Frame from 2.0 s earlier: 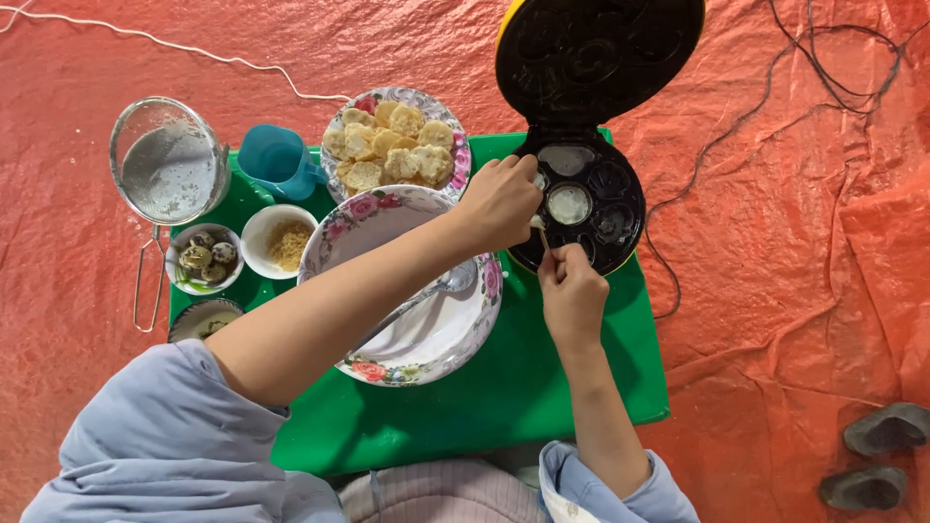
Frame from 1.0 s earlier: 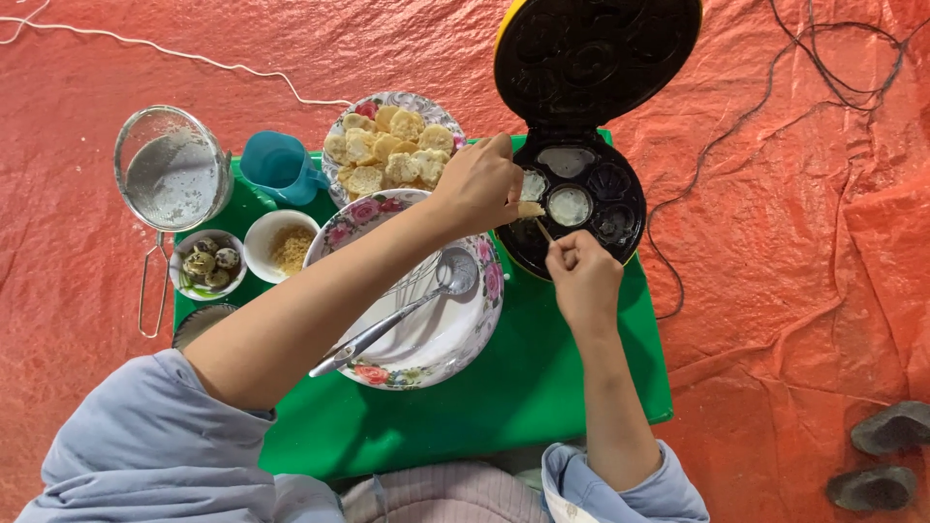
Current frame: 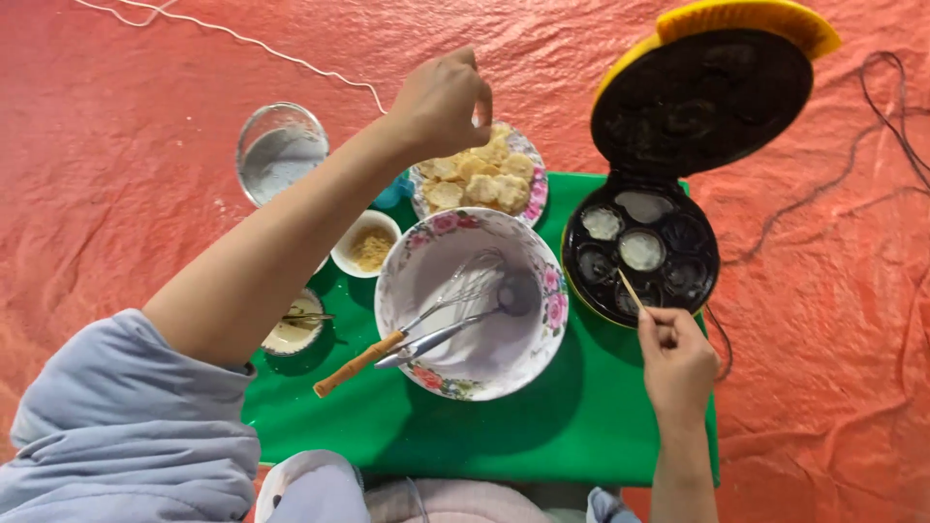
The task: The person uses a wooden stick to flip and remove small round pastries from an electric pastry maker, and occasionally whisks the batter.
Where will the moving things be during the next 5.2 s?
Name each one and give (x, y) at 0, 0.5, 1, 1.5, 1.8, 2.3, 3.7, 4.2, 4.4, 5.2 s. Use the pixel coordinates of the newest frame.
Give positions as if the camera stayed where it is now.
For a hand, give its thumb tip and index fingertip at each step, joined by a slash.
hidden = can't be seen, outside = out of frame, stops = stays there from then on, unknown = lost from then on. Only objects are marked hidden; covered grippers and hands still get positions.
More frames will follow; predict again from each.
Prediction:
wooden stick: (632, 292) (637, 297) (671, 310) (755, 365) (724, 362) (722, 364) (718, 357) (711, 355) (709, 351) (746, 350)
left hand: (487, 130)/(490, 125) (427, 150)/(429, 162) (440, 340)/(401, 354) (155, 424)/(160, 416) (213, 376)/(225, 372) (226, 366)/(237, 371) (219, 379)/(230, 384) (229, 373)/(198, 362) (230, 370)/(198, 360) unknown
right hand: (646, 315)/(646, 317) (650, 324)/(651, 327) (678, 340)/(676, 341) (749, 391)/(741, 395) (725, 382)/(722, 391) (717, 381)/(720, 387) (717, 377)/(719, 388) (710, 377)/(712, 387) (708, 373)/(710, 384) (743, 374)/(743, 382)

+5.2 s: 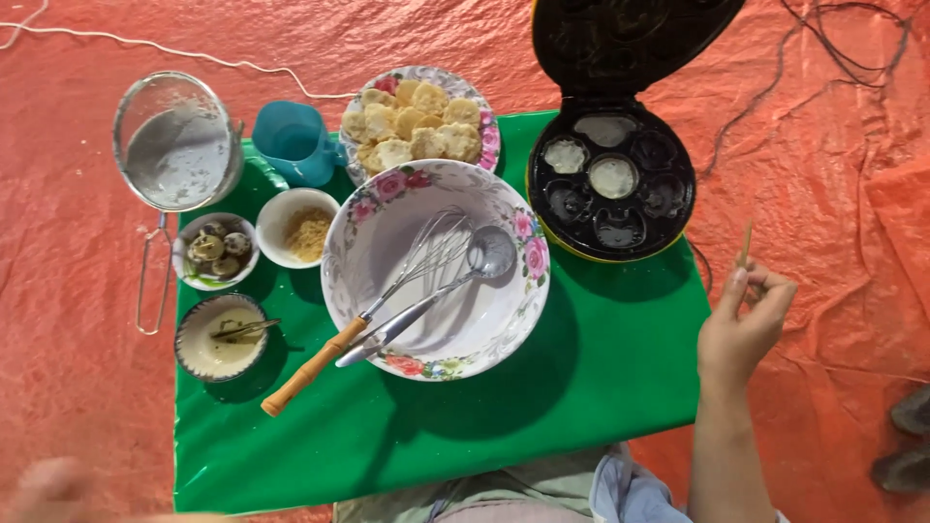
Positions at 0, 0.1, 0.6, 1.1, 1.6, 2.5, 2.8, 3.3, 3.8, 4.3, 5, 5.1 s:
wooden stick: (745, 247) (760, 218) (672, 181) (659, 158) (654, 156) (649, 151) (646, 150) (646, 158) (650, 167) (638, 177) (620, 190) (621, 184)
right hand: (748, 273)/(748, 281) (763, 247)/(766, 257) (694, 190)/(691, 190) (673, 170)/(671, 171) (670, 156)/(670, 160) (667, 139)/(669, 141) (660, 139)/(660, 144) (664, 141)/(664, 148) (666, 155)/(665, 164) (665, 161)/(663, 168) (626, 197)/(650, 218) (630, 196)/(651, 213)

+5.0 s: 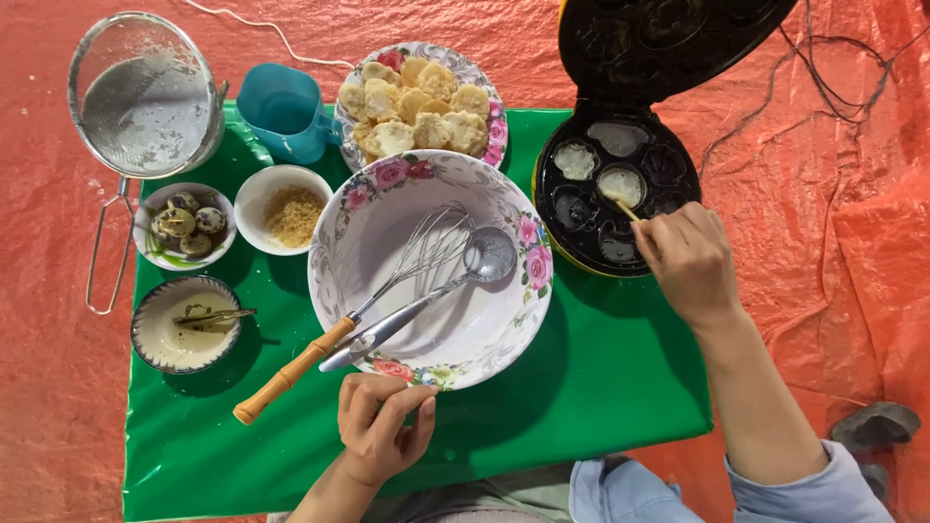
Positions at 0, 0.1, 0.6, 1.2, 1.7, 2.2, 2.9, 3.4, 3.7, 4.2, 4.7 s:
wooden stick: (629, 212) (631, 205) (639, 216) (645, 210) (656, 206) (649, 212) (664, 199) (665, 196) (675, 192) (594, 141) (487, 120)
small round pastry: (620, 186) (621, 186) (618, 187) (620, 184) (621, 182) (619, 187) (620, 187) (620, 187) (626, 183) (541, 152) (464, 127)
left hand: (427, 398)/(432, 389) (426, 399)/(432, 390) (425, 398)/(430, 389) (425, 399)/(430, 389) (425, 399)/(430, 390) (427, 399)/(432, 390) (426, 399)/(432, 390) (425, 398)/(431, 391) (424, 400)/(430, 391) (419, 401)/(422, 395) (408, 401)/(415, 393)
right hand: (635, 220)/(657, 244) (639, 219)/(658, 239) (653, 228)/(672, 242) (654, 224)/(664, 239) (665, 217)/(674, 232) (661, 220)/(667, 233) (660, 192)/(658, 196) (641, 189)/(648, 197) (649, 186)/(655, 193) (562, 142)/(569, 142) (473, 125)/(482, 127)

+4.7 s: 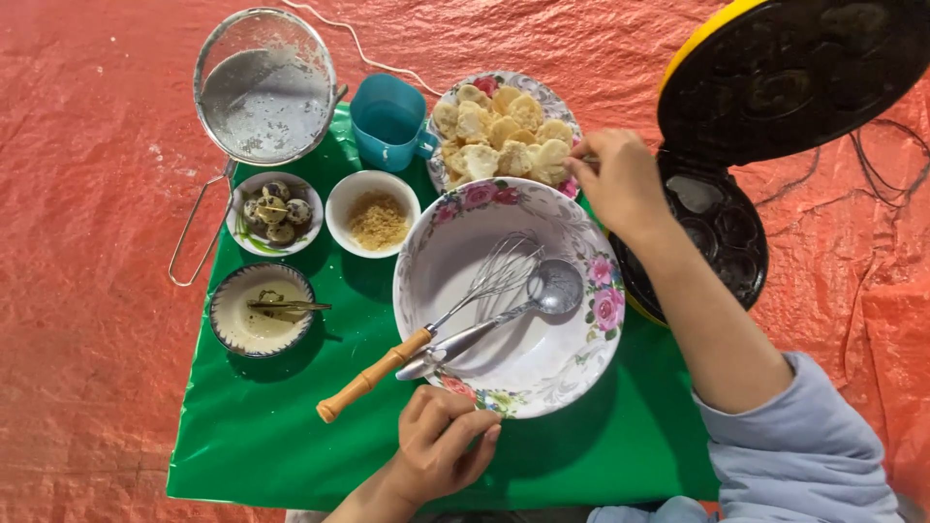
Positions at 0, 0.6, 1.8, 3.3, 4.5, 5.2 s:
wooden stick: (581, 158) (691, 142) (712, 218) (695, 195) (683, 196) (681, 200)
left hand: (491, 425)/(496, 417) (483, 424)/(488, 416) (497, 425)/(499, 412) (401, 382)/(375, 333) stops
right hand: (566, 162)/(574, 164) (685, 143)/(685, 134) (722, 223)/(721, 231) (714, 190)/(711, 193) (695, 191)/(703, 193) (693, 194)/(700, 193)

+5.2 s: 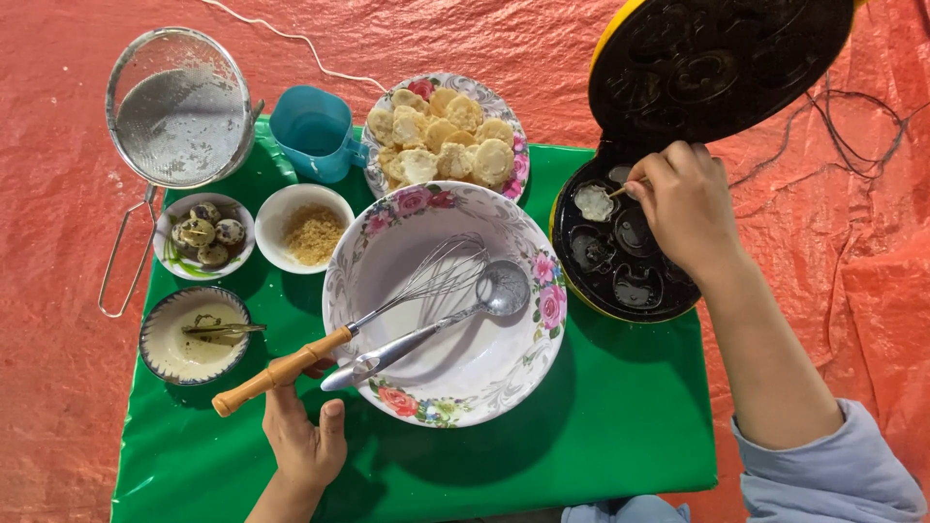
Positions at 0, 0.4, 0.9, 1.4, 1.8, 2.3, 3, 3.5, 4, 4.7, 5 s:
wooden stick: (619, 192) (621, 192) (626, 188) (628, 187) (630, 186) (631, 182) (626, 185) (628, 185) (631, 186) (681, 171) (617, 162)
small scalloped pastry: (594, 202) (592, 202) (592, 203) (592, 203) (593, 203) (593, 203) (591, 204) (591, 204) (592, 203) (629, 186) (572, 183)
right hand: (630, 185)/(637, 184) (624, 188)/(635, 185) (609, 203)/(636, 187) (609, 199)/(635, 190) (611, 200)/(637, 191) (618, 189)/(640, 180) (606, 197)/(633, 185) (607, 199)/(635, 189) (609, 201)/(638, 192) (656, 179)/(685, 169) (592, 177)/(620, 167)

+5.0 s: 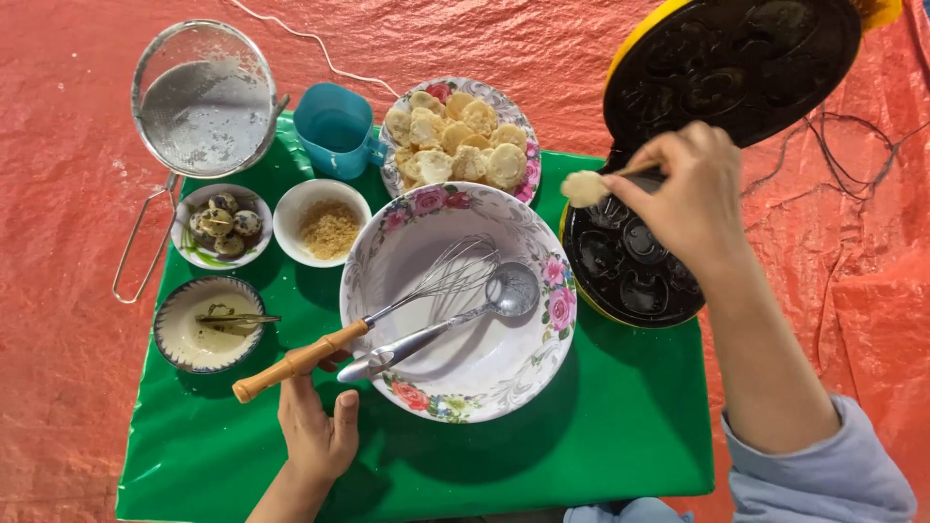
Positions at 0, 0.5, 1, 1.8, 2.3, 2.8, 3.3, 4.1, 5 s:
wooden stick: (632, 170) hidden hidden (667, 205) (666, 319) (676, 327) (668, 325) (650, 350) (691, 315)
small scalloped pastry: (584, 189) (478, 126) (481, 147) stops
left hand: (344, 391)/(329, 344) (342, 396)/(333, 345) (344, 397)/(335, 350) (338, 390)/(330, 342) (303, 384)/(310, 331) (308, 371)/(324, 330) (300, 371)/(323, 336) (295, 374)/(317, 334) (297, 382)/(320, 335)
right hand: (607, 183)/(634, 174) (491, 127)/(510, 110) (502, 135)/(504, 130) (686, 212)/(686, 220) (675, 329)/(674, 326) (672, 322)/(686, 322) (682, 337)/(694, 335) (635, 369)/(657, 364) (716, 347)/(722, 341)

